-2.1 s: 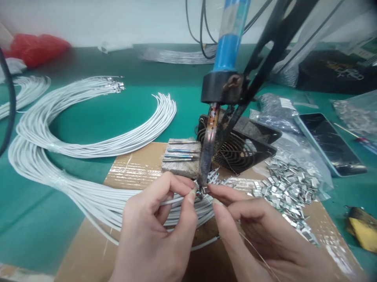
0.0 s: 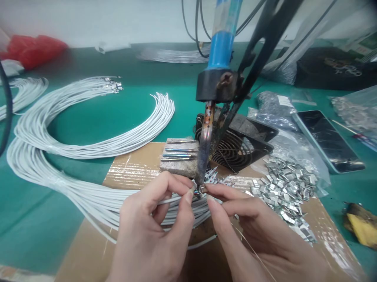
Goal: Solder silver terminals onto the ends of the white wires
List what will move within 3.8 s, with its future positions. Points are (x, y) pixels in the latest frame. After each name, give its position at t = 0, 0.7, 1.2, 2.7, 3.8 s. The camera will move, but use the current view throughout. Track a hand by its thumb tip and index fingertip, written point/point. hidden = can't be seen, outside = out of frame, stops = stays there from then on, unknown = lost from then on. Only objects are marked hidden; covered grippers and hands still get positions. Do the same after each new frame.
white wire: (168, 201) (169, 200) (169, 202) (171, 202) (160, 243)
small silver terminal: (200, 190) (200, 191) (199, 192) (200, 194) (175, 227)
thin solder wire: (252, 250) (252, 251) hidden (249, 252) (368, 263)
left hand: (187, 191)/(194, 205) (189, 193)/(195, 208) (189, 195)/(194, 209) (191, 193)/(198, 207) (172, 241)/(180, 250)

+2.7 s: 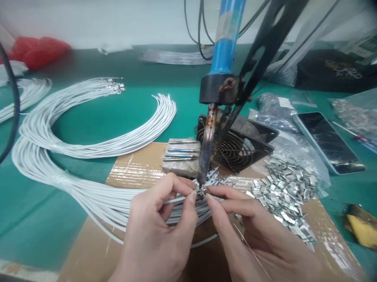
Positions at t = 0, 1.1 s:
white wire: (173, 201) (162, 242)
small silver terminal: (201, 193) (176, 226)
thin solder wire: (250, 249) (366, 261)
left hand: (193, 192)/(200, 205) (173, 240)/(181, 248)
right hand: (212, 207)/(210, 212) outside/(321, 233)

